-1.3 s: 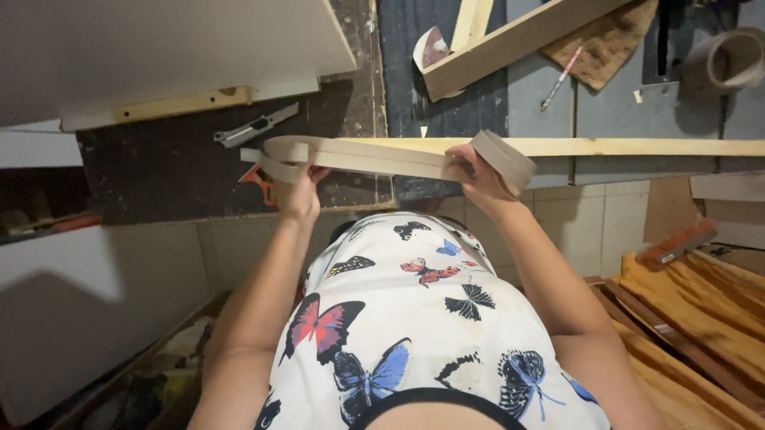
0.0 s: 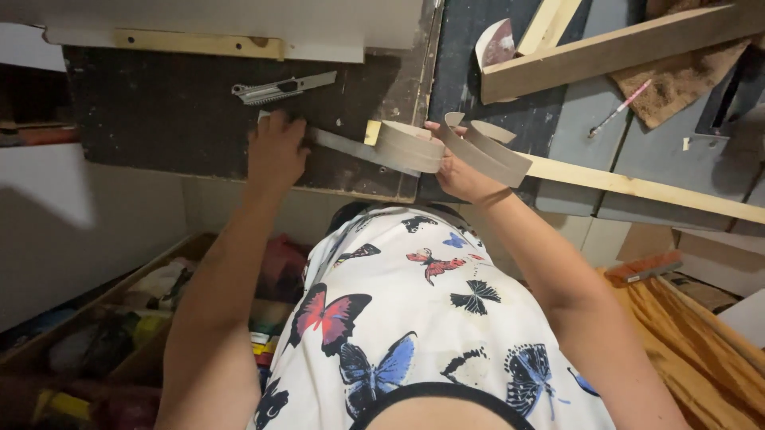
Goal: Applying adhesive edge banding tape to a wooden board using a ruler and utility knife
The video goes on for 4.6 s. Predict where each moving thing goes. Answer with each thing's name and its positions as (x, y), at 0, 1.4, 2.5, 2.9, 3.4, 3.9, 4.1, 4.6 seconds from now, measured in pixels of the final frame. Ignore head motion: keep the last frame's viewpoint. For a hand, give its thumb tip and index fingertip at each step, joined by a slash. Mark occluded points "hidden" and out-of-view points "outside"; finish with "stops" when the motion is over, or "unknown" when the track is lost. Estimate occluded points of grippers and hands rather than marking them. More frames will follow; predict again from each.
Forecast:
beige edge banding tape: (440, 147) (425, 150) (411, 135) (413, 132) (424, 131) (420, 130) stops
combination square with orange head: (329, 142) (357, 152) (370, 142) (381, 141) (389, 140) (384, 140) (384, 140) (376, 138)
left hand: (305, 153)/(302, 125) (357, 146)/(375, 129) (347, 147)/(337, 135) (359, 144)/(357, 132) (356, 142)/(338, 124) (355, 130)/(351, 130) (356, 134)/(350, 125) (332, 139)/(346, 127)
right hand: (435, 162)/(423, 149) (438, 137)/(412, 124) (449, 168)/(445, 150) (467, 162)/(462, 144) (479, 162)/(477, 146) (477, 162)/(474, 145) (476, 163)/(475, 147) (467, 164)/(466, 148)

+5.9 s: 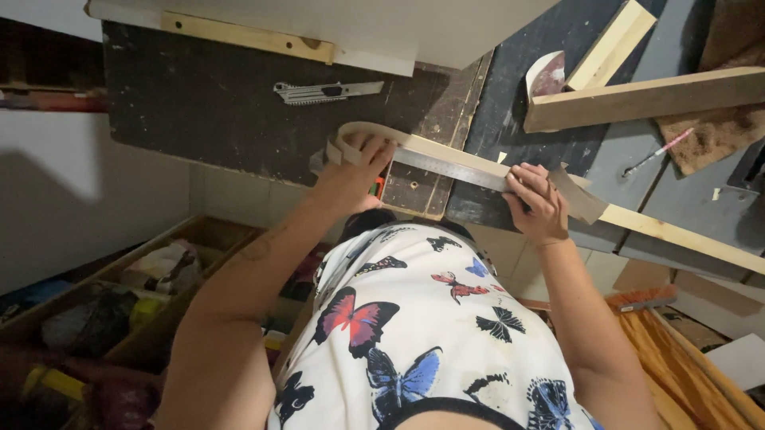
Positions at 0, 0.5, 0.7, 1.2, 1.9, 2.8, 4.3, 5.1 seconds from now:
beige edge banding tape: (452, 155) (454, 154) (448, 149) (456, 154) (461, 156) stops
combination square with orange head: (414, 159) (415, 157) (409, 152) (419, 157) (423, 158) (430, 157) stops
left hand: (372, 203)/(396, 146) (380, 200)/(392, 145) (374, 198)/(383, 143) (383, 205)/(396, 151) (386, 207)/(402, 146) (381, 209)/(395, 146) (392, 210)/(404, 145) (391, 208)/(401, 146)

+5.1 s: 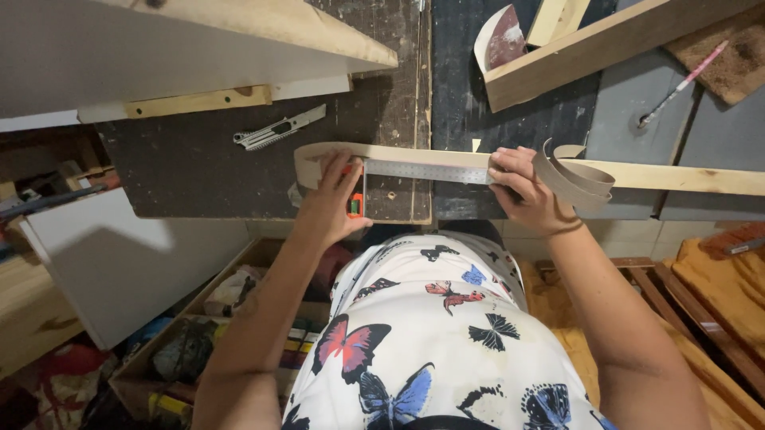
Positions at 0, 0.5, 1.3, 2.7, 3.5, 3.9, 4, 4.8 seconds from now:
left hand: (370, 225)/(360, 162) (365, 223)/(358, 161) (365, 226)/(360, 160) (366, 229)/(359, 162) (365, 228)/(359, 161) (366, 240)/(358, 170) (356, 235)/(345, 178) (273, 142)/(274, 125)
right hand: (491, 185)/(488, 173) (490, 185)/(487, 172) (490, 186)/(487, 173) (467, 197)/(462, 182) (440, 187)/(431, 174) (460, 175)/(447, 169) (456, 178)/(442, 172) (445, 184)/(438, 174)

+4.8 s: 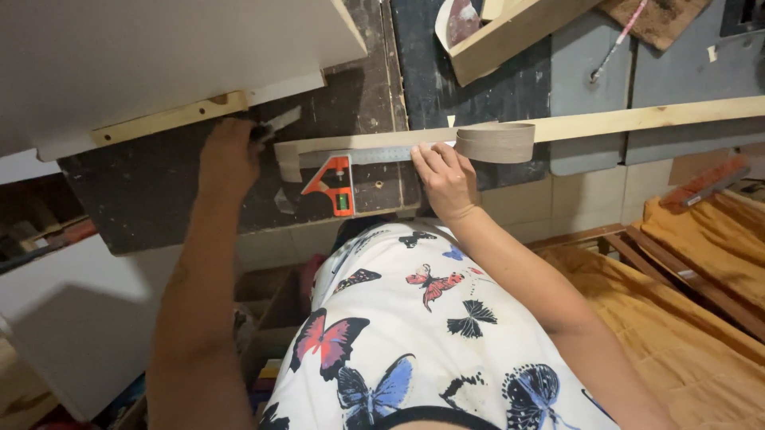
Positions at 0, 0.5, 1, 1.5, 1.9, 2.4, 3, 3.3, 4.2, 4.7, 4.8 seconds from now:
beige edge banding tape: (409, 139) (409, 140) (415, 139) (413, 140) (416, 138) (416, 139) (409, 140) (409, 141) (413, 138) (433, 137) (437, 136)
combination square with orange head: (368, 156) (376, 156) (388, 156) (391, 157) (391, 155) (384, 156) (372, 157) (372, 158) (387, 157) (394, 156) (416, 153)
silver utility knife: (261, 130) (348, 146) (367, 142) hidden hidden hidden hidden hidden (387, 157) (408, 154) (404, 153)
left hand: (255, 147)/(254, 130) (362, 167)/(361, 153) (374, 160)/(371, 151) (366, 160)/(371, 154) (361, 164)/(367, 158) (356, 164)/(360, 160) (330, 179)/(332, 163) (330, 186)/(333, 156) (387, 171)/(384, 155) (411, 168)/(399, 160) (412, 163)/(399, 158)
right hand: (428, 165)/(420, 157) (424, 163)/(416, 151) (423, 161)/(415, 150) (423, 161)/(416, 151) (424, 158)/(417, 151) (424, 158)/(418, 151) (426, 158)/(421, 154) (423, 160)/(420, 156) (422, 160)/(418, 155) (433, 159)/(425, 154) (448, 158)/(441, 151)

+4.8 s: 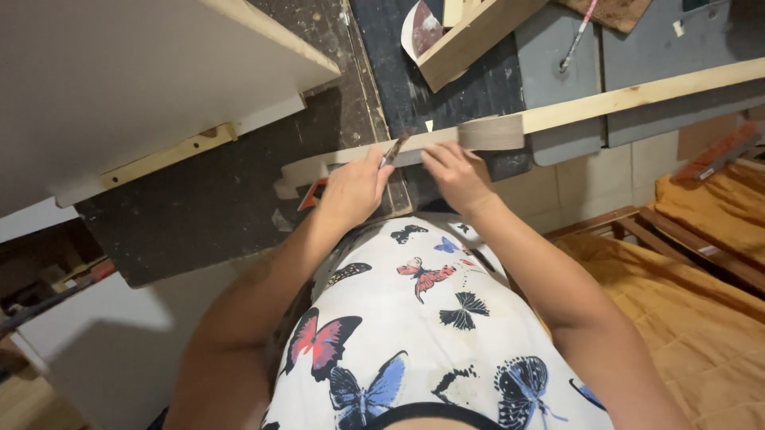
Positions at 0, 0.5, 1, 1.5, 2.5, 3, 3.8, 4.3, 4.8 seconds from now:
combination square with orange head: (397, 159) (402, 159) (406, 157) (406, 157) (401, 158) (412, 155) (418, 159) (409, 159) (389, 165)
left hand: (392, 170)/(381, 166) (392, 171)/(381, 168) (392, 170)/(381, 169) (392, 171)/(381, 168) (390, 172)/(382, 170) (397, 165)/(398, 154) (392, 163)/(401, 161) (383, 173)/(389, 172) (346, 181)/(351, 176)
right hand: (430, 160)/(422, 155) (463, 149)/(457, 151) (467, 143)/(456, 148) (466, 140)/(457, 147) (443, 181)/(434, 160) (440, 185)/(440, 151) (446, 185)/(445, 161) (443, 182)/(441, 155) (445, 183)/(441, 151)

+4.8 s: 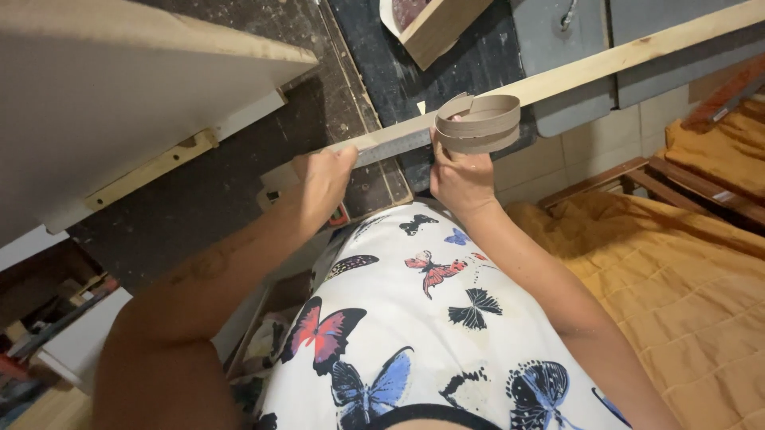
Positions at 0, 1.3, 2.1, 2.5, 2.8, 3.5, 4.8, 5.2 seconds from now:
beige edge banding tape: (405, 128) (411, 123) (431, 116) (436, 113) (434, 113) (431, 113) (394, 128) (399, 124)
combination square with orange head: (377, 153) (418, 139) (435, 137) (438, 137) (438, 136) (431, 137) (372, 162) (351, 178)
silver utility knife: hidden (408, 147) hidden hidden hidden hidden (349, 120) (338, 78)
left hand: (334, 175)/(338, 169) (406, 163)/(396, 159) (414, 139)/(413, 133) (414, 137)/(412, 137) (413, 139)/(412, 137) (404, 133)/(408, 133) (345, 141)/(345, 133) (346, 108)/(339, 103)
right hand: (438, 165)/(430, 132) (458, 166)/(447, 147) (461, 164)/(448, 144) (463, 161)/(443, 136) (460, 162)/(442, 137) (463, 168)/(443, 135) (430, 136)/(445, 126) (435, 133)/(439, 121)

